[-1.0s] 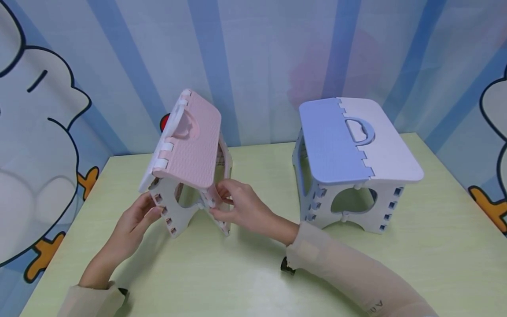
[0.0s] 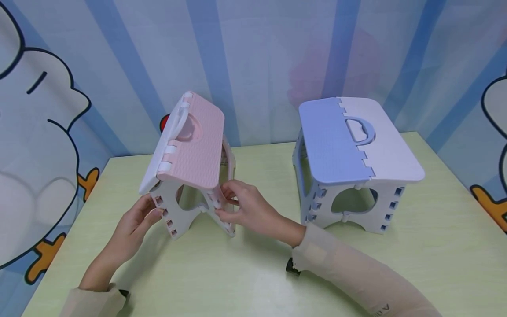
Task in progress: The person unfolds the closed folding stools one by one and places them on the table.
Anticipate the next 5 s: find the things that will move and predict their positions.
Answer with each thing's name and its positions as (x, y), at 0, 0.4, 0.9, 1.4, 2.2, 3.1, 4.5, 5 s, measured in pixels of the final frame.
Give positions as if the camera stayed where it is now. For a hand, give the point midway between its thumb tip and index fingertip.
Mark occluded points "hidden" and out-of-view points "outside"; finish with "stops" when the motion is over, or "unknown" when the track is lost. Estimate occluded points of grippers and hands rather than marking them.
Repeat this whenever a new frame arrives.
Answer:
left hand: (170, 196) (170, 196) (171, 197) (171, 197) (172, 197) (172, 197) (156, 184) (148, 165)
right hand: (220, 201) (222, 201) (224, 201) (226, 201) (229, 201) (233, 201) (242, 177) (239, 151)

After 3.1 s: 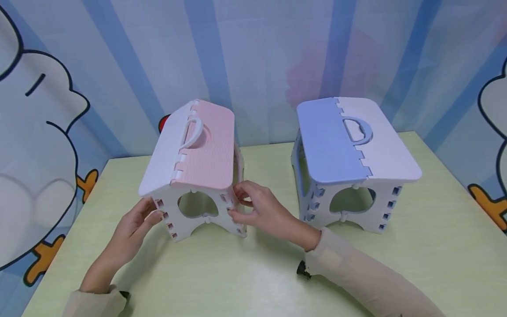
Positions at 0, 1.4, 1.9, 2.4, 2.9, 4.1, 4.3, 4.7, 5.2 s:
left hand: (171, 198) (155, 185) (146, 166) (161, 155) (176, 151) (185, 141) (186, 142) unknown
right hand: (231, 201) (240, 178) (237, 152) (222, 144) (212, 139) (204, 138) stops

